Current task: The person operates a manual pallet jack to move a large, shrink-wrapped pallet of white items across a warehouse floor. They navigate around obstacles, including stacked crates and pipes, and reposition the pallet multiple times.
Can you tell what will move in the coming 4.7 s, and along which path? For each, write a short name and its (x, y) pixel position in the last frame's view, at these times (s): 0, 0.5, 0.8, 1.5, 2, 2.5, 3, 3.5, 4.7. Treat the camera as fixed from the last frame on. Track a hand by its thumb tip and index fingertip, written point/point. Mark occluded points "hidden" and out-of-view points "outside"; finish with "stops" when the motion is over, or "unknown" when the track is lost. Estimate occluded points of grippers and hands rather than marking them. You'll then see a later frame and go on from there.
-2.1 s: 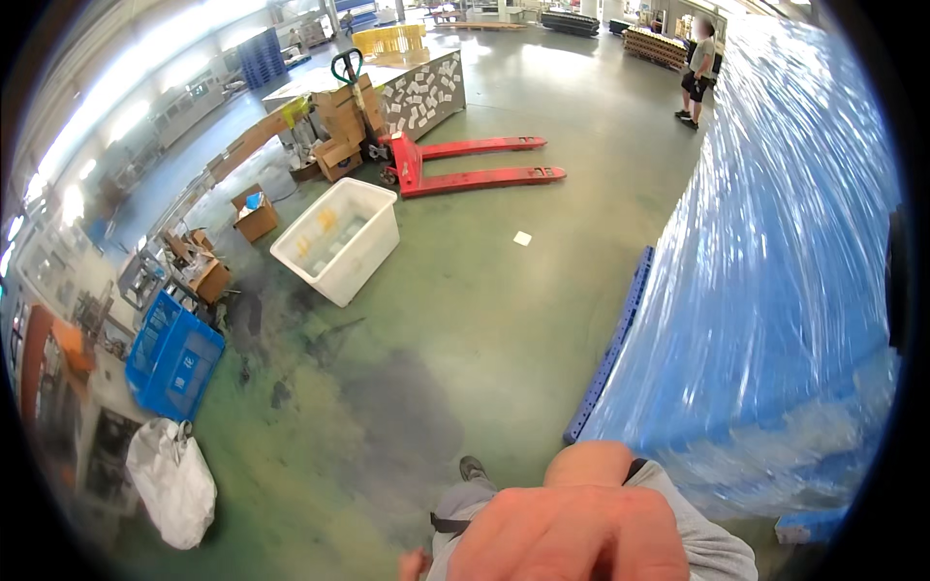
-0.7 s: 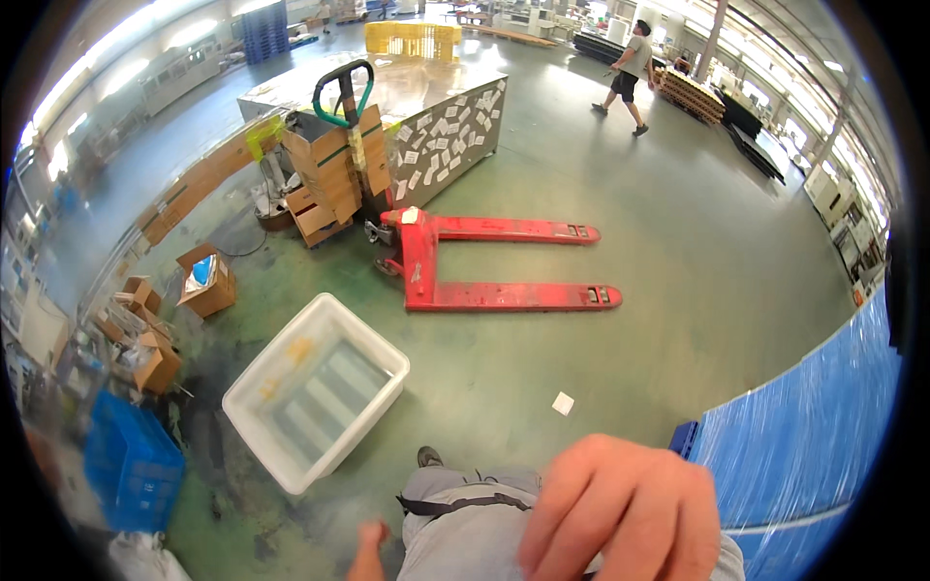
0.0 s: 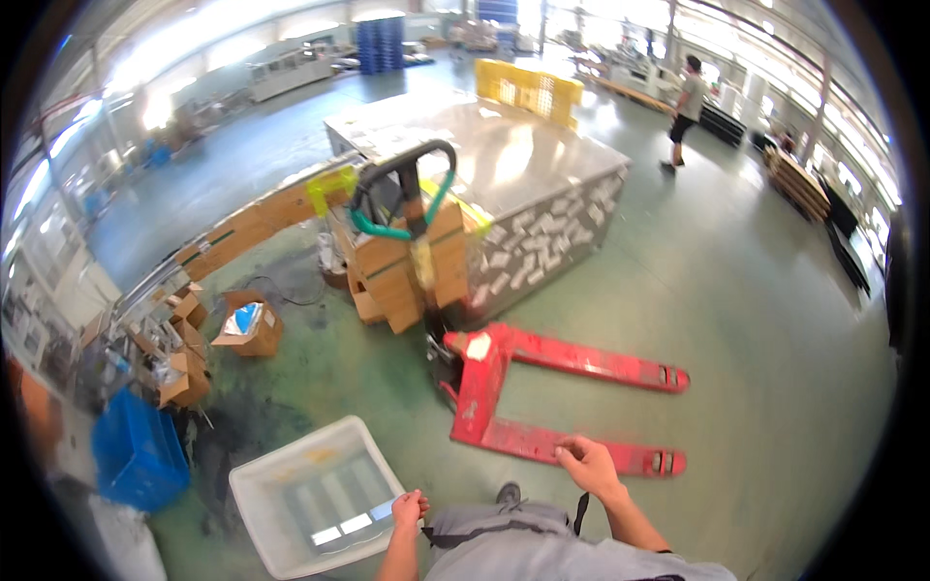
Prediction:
red manual pallet jack: (484, 370) (484, 370) (383, 224) (421, 195) (487, 217) (541, 233) (609, 246) (674, 269) (776, 256)
left hand: (416, 490)/(419, 494) (342, 223)/(343, 221) (379, 154)/(376, 139) (417, 172)/(433, 167) (461, 180)/(473, 180) (521, 183)/(516, 185) (582, 173)/(581, 180) (650, 161)/(651, 170) (780, 207)/(778, 208)
right hand: (560, 453)/(559, 447) (439, 297)/(435, 293) (374, 201)/(387, 189) (355, 233)/(362, 236) (386, 252)/(395, 258) (520, 283)/(532, 291) (622, 267)/(633, 269) (676, 236)/(682, 241) (797, 263)/(799, 266)

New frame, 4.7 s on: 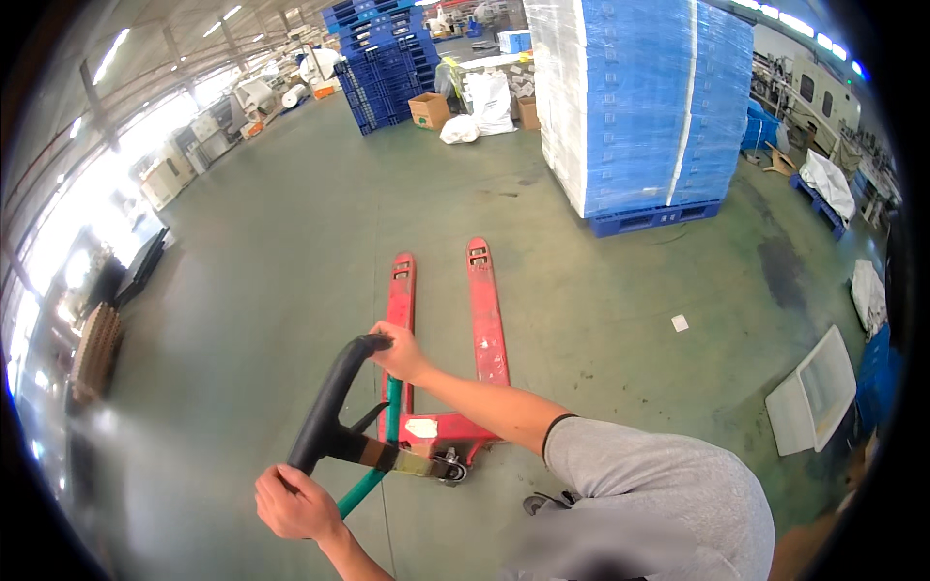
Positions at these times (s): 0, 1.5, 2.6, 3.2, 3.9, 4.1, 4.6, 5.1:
red manual pallet jack: (445, 428) (243, 252) (290, 152) (333, 114) (382, 95) (401, 95) (438, 85) (468, 90)
left hand: (276, 469)/(278, 473) (173, 229)/(177, 231) (269, 119)/(273, 121) (342, 81)/(343, 83) (346, 113)/(348, 112) (356, 121)/(358, 120) (397, 107)/(398, 108) (403, 117)/(404, 120)
right hand: (362, 354)/(370, 345) (214, 227)/(218, 223) (290, 133)/(293, 131) (349, 100)/(349, 100) (344, 130)/(348, 127) (346, 135)/(354, 133) (386, 123)/(394, 128) (392, 129)/(397, 132)

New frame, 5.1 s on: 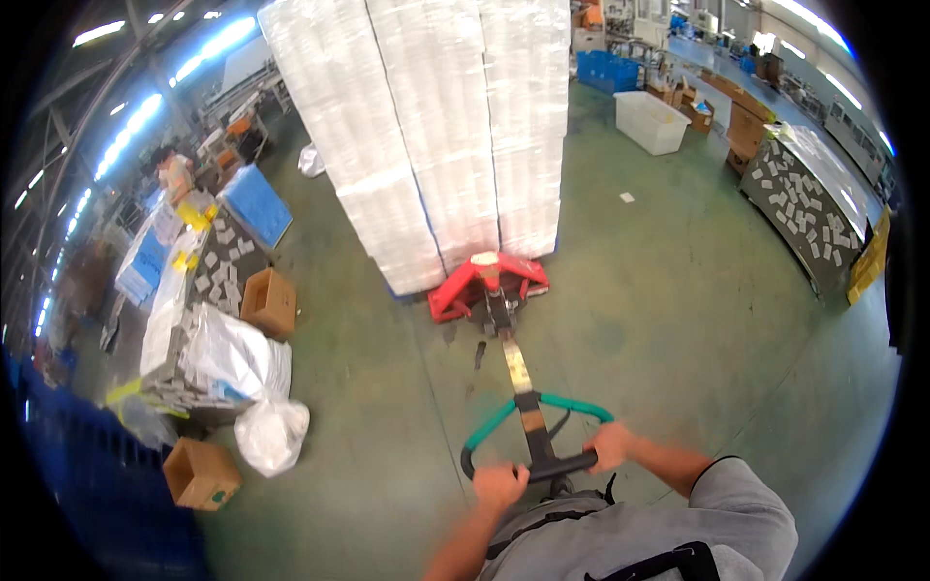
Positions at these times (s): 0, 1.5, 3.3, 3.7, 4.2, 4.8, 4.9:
red manual pallet jack: (488, 275) (533, 274) (530, 271) (550, 259) (525, 267) (540, 246) (534, 248)
left hand: (522, 467)/(510, 475) (515, 475)/(499, 484) (519, 482)/(506, 483) (487, 386)/(478, 400) (511, 468)/(502, 470) (474, 354)/(474, 368) (491, 386)/(484, 400)
right hand: (590, 473)/(592, 458) (552, 489)/(554, 473) (574, 487)/(574, 473) (571, 416)/(569, 395) (577, 485)/(578, 472) (575, 390)/(572, 368) (580, 422)/(578, 401)

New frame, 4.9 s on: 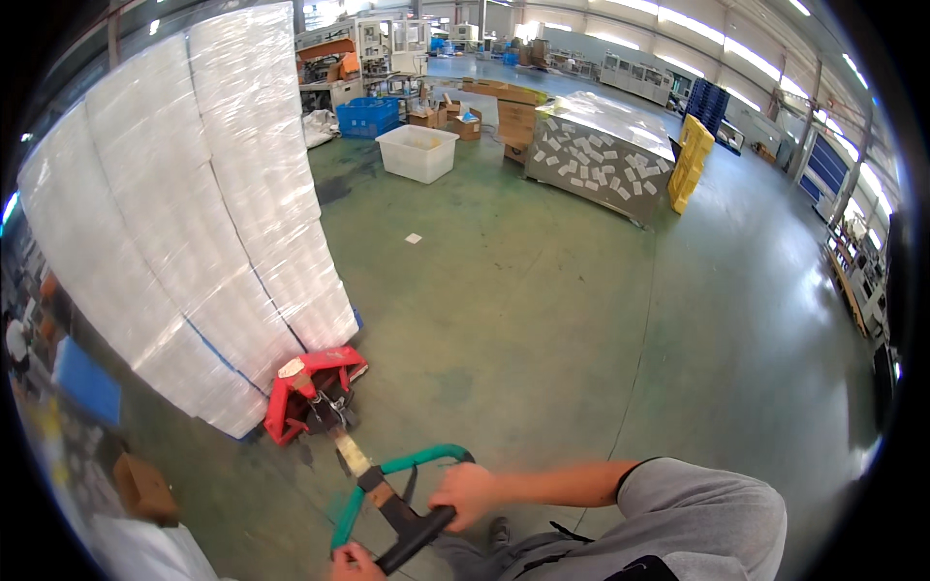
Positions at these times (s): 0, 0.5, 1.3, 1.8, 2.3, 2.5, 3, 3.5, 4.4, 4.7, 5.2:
red manual pallet jack: (308, 385) (310, 393) (311, 392) (316, 406) (323, 395) (314, 393) (332, 398) (335, 385) (349, 393) (309, 402) (294, 409)
left hand: (344, 542)/(349, 552) (429, 564)/(421, 568) (434, 543)/(429, 557) (389, 547)/(375, 552) (373, 538)/(363, 546) (437, 567)/(431, 580) (359, 544)/(356, 548) (366, 555)/(358, 548) (330, 501)/(321, 511) (360, 536)/(359, 543) (460, 561)/(454, 569)
right hand: (451, 522)/(437, 506) (497, 544)/(489, 533) (479, 546)/(467, 532) (446, 534)/(427, 515) (461, 535)/(445, 518) (497, 556)/(487, 542) (431, 520)/(413, 499) (445, 527)/(430, 510) (418, 509)/(394, 486) (441, 529)/(425, 507) (505, 554)/(500, 539)

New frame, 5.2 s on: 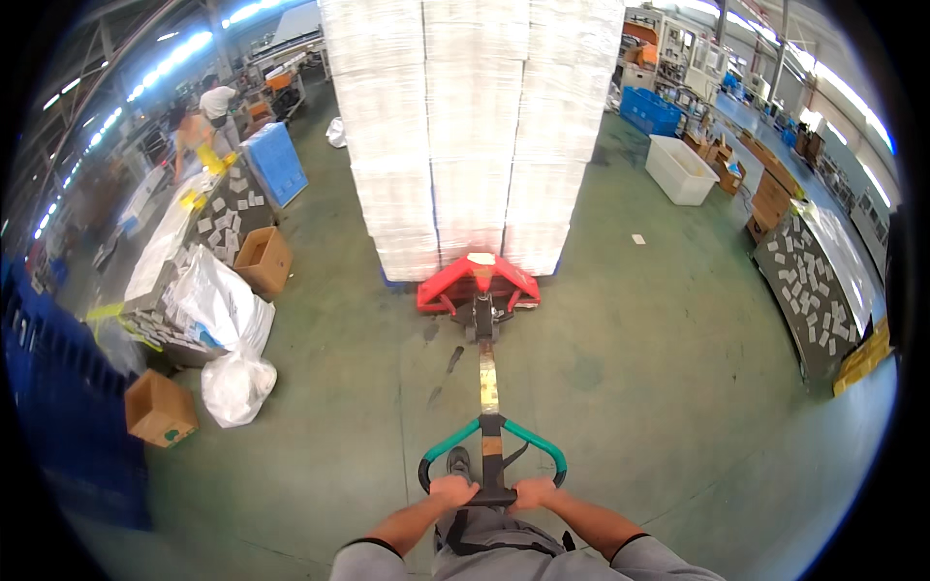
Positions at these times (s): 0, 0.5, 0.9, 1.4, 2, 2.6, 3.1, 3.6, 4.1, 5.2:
red manual pallet jack: (480, 280) (476, 285) (474, 281) (485, 274) (478, 282) (482, 280) (502, 285) (499, 280) (525, 312) (530, 354)
left hand: (477, 488)/(462, 492) (484, 379)/(465, 392) (480, 494)/(467, 503) (482, 393)/(455, 410) (485, 482)/(468, 493) (487, 368)/(465, 377) (488, 417)/(465, 432) (483, 480)/(463, 493) (480, 459)/(452, 472) (467, 427)/(442, 444)
right hand: (510, 513)/(518, 500) (524, 418)/(527, 391) (510, 515)/(518, 503) (521, 425)/(528, 412) (516, 503)/(520, 490) (523, 408)/(524, 388) (520, 455)/(528, 436) (505, 504)/(509, 492) (509, 488)/(511, 480) (495, 470)/(498, 462)

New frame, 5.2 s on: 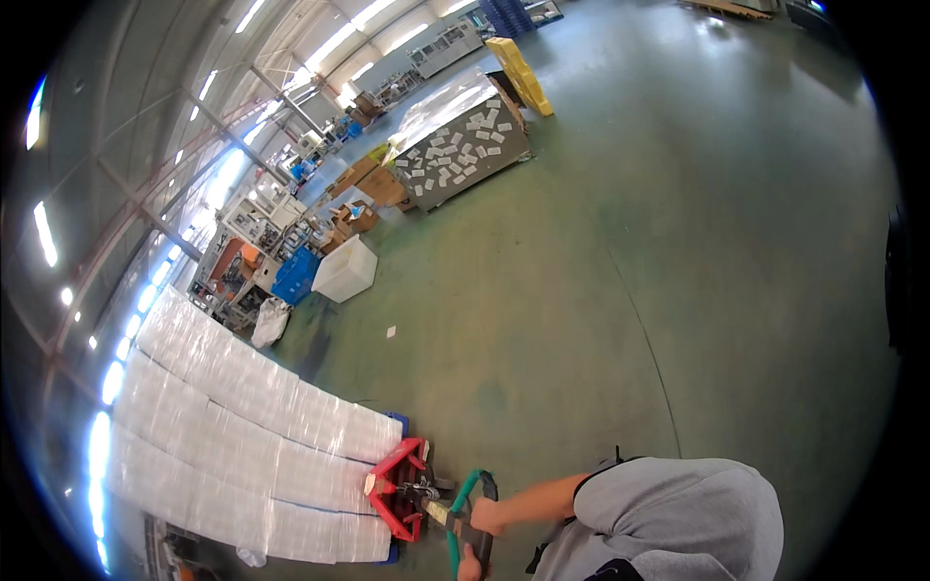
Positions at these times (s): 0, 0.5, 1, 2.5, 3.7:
red manual pallet jack: (395, 488) (346, 475) (373, 476) (360, 495) (418, 461)
shrink-wrapped pallet of white items: (232, 443) (232, 443) (232, 443) (245, 477) (245, 420)
left hand: (462, 541)/(481, 559) (384, 540)/(401, 561) (542, 537)/(557, 553) (521, 526)/(549, 548) (525, 537)/(547, 555)
right hand: (497, 527)/(492, 523) (409, 524)/(400, 517) (569, 520)/(565, 513) (555, 511)/(551, 500) (563, 499)/(556, 494)

